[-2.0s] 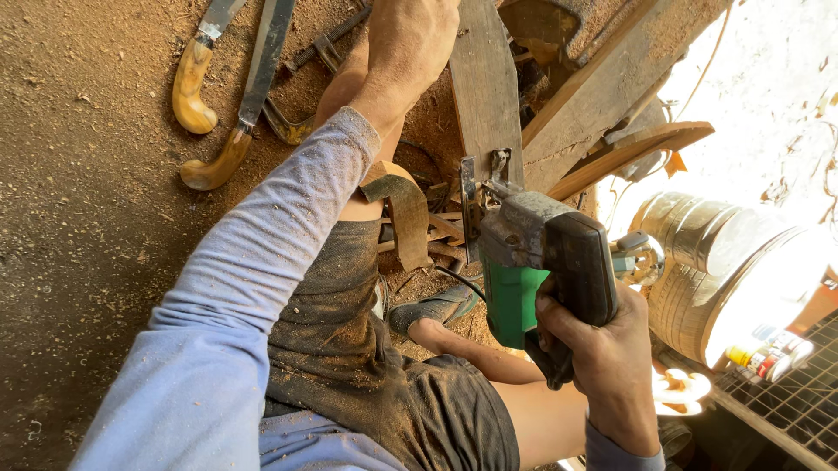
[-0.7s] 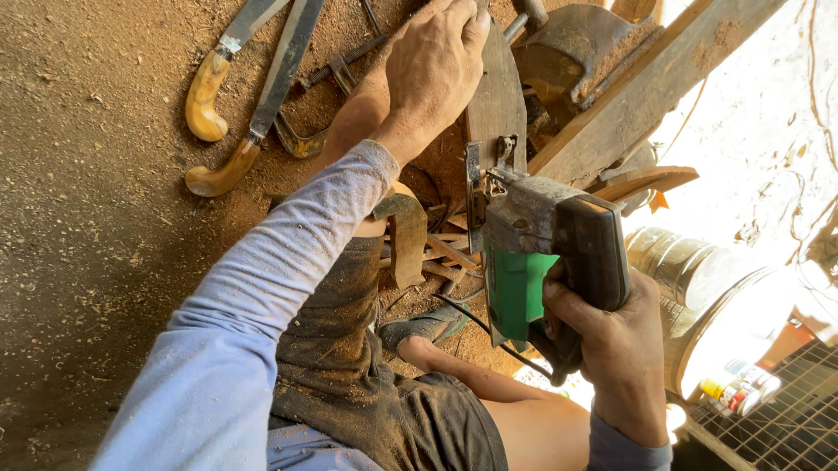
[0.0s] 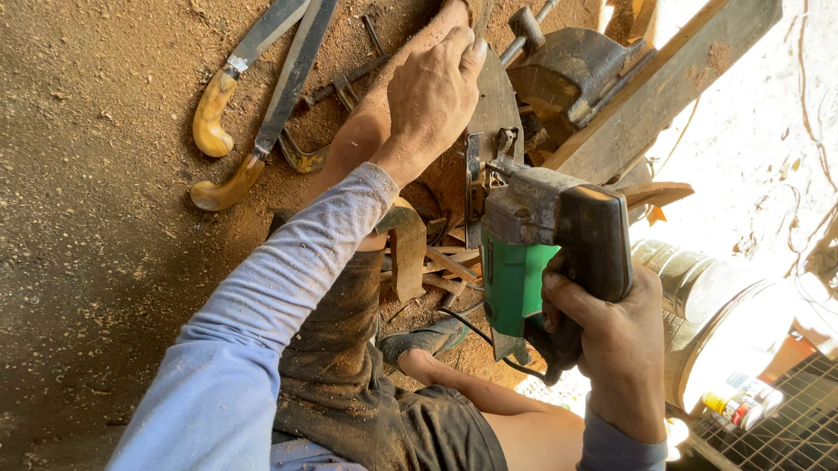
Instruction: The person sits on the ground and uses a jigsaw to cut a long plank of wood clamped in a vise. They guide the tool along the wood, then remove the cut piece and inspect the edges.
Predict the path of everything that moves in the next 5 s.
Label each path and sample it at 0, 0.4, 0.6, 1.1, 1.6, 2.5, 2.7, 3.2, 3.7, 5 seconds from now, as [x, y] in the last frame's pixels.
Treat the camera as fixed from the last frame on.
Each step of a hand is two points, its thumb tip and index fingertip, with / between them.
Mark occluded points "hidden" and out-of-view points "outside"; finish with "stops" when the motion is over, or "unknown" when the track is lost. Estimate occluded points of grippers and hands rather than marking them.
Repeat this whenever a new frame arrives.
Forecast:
green and black jigsaw: [543, 246] [546, 235] [547, 230] [549, 207] [556, 198] [559, 191] [557, 186] [603, 355] [594, 433] [434, 306]
dark grey shaped wood plank: [495, 150] [496, 145] [497, 143] [512, 324] [508, 315] [501, 299] [501, 298] [512, 196] [617, 179] [526, 245]
left hand: [481, 44]/[472, 50] [483, 40]/[476, 51] [483, 40]/[475, 51] [481, 41]/[474, 42] [483, 45]/[476, 44] [477, 55]/[478, 56] [475, 55]/[478, 59] [455, 56]/[464, 40] [506, 260]/[517, 222] [464, 335]/[450, 321]
right hand: [548, 280]/[547, 275] [553, 273]/[553, 265] [554, 266]/[555, 259] [559, 247]/[557, 238] [567, 238]/[564, 228] [568, 229]/[569, 216] [564, 228]/[565, 215] [617, 417]/[619, 377] [602, 447]/[604, 435] [450, 331]/[452, 323]

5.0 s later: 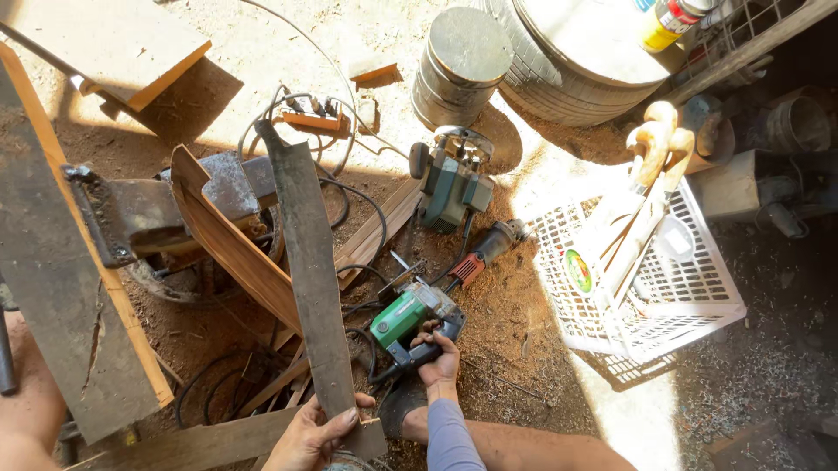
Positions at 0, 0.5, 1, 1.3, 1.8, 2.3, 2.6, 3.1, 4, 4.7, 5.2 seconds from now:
dark grey shaped wood plank: [312, 268] [321, 272] [277, 263] [299, 266] [325, 268] [259, 261] [214, 280] [252, 295] [250, 288] [234, 295] [236, 292]
light brown shaped wood plank: [196, 445] [196, 445] [196, 445] [189, 433] [173, 469] [71, 354] [118, 336] [213, 289] [204, 278] [193, 297] [199, 291]
left hand: [352, 408]/[355, 392] [365, 407]/[370, 390] [348, 467]/[343, 416] outside/[221, 429] outside outside/[159, 435] [171, 438]/[174, 402] [206, 434]/[215, 401] [108, 387]/[117, 384] [158, 366]/[173, 374] [72, 409]/[106, 419]
right hand: [437, 334]/[436, 321] [436, 320]/[441, 317] [322, 362]/[313, 318] [331, 338]/[328, 302] [359, 324]/[353, 293] [303, 354]/[290, 312] [283, 361]/[267, 324] [257, 373]/[265, 297] [260, 368]/[276, 285] [276, 379]/[268, 310] [277, 374]/[274, 303]

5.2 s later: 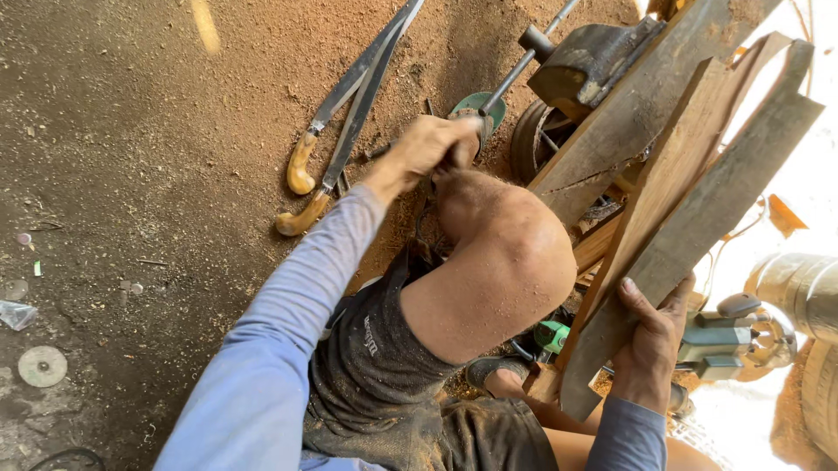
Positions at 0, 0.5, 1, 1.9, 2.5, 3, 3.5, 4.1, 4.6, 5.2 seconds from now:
dark grey shaped wood plank: [687, 222] [702, 224] [725, 269] outside [775, 362] [685, 262] [567, 230] [582, 210] [562, 200] [557, 211]
light brown shaped wood plank: [659, 190] [672, 193] [688, 235] outside [754, 327] [669, 227] [549, 237] [579, 226] [550, 217] [485, 386]
reddish brown shaped wood plank: [596, 243] [596, 243] [596, 243] [596, 243] [596, 243] [596, 243] [596, 243] [596, 243] [670, 249] [705, 303]
machete with yellow wooden handle: [340, 94] [340, 94] [377, 90] [419, 144] outside outside outside outside outside [837, 175]
machete with brown wooden handle: [352, 126] [346, 131] [395, 72] [330, 90] [786, 196] [633, 261] [682, 200] [703, 197] [689, 168] [765, 147]
left hand: [466, 131]/[457, 156] [338, 199]/[324, 180] [339, 161]/[327, 142] [318, 160]/[322, 142] [699, 177]/[665, 213] [587, 257]/[573, 248] [572, 262]/[554, 219] [573, 258]/[565, 242] [554, 243]/[546, 228] [550, 232]/[547, 232]
right hand: [624, 285]/[674, 251] [630, 293]/[689, 256] [641, 321]/[692, 297] outside [769, 387]/[761, 353] [645, 344]/[642, 276] [572, 276]/[586, 229] [614, 301]/[617, 293] [589, 270]/[593, 263] [619, 278]/[606, 254]

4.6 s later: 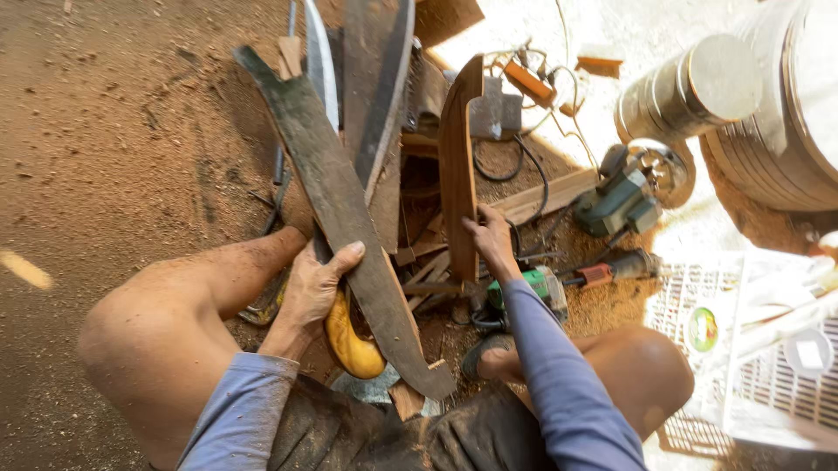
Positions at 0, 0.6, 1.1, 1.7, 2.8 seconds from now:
dark grey shaped wood plank: [340, 209] [346, 220] [314, 176] [378, 449] outside
light brown shaped wood plank: [343, 229] [401, 400] [354, 367] [258, 299] hidden
reddish brown shaped wood plank: [458, 177] [353, 315] [315, 359] [177, 330] outside
machete with yellow wooden handle: [325, 105] [316, 94] [359, 335] [168, 440] [523, 77]
machete with brown wooden handle: [380, 124] [397, 69] [387, 143] hidden [641, 19]
left hand: [356, 249]/[356, 236] [349, 242]/[361, 237] [374, 258]/[352, 215] [116, 284]/[140, 232] [573, 106]/[535, 87]
right hand: [465, 217]/[467, 207] [420, 239]/[410, 221] [384, 290]/[390, 229] [514, 225]/[496, 219] [638, 128]/[560, 117]

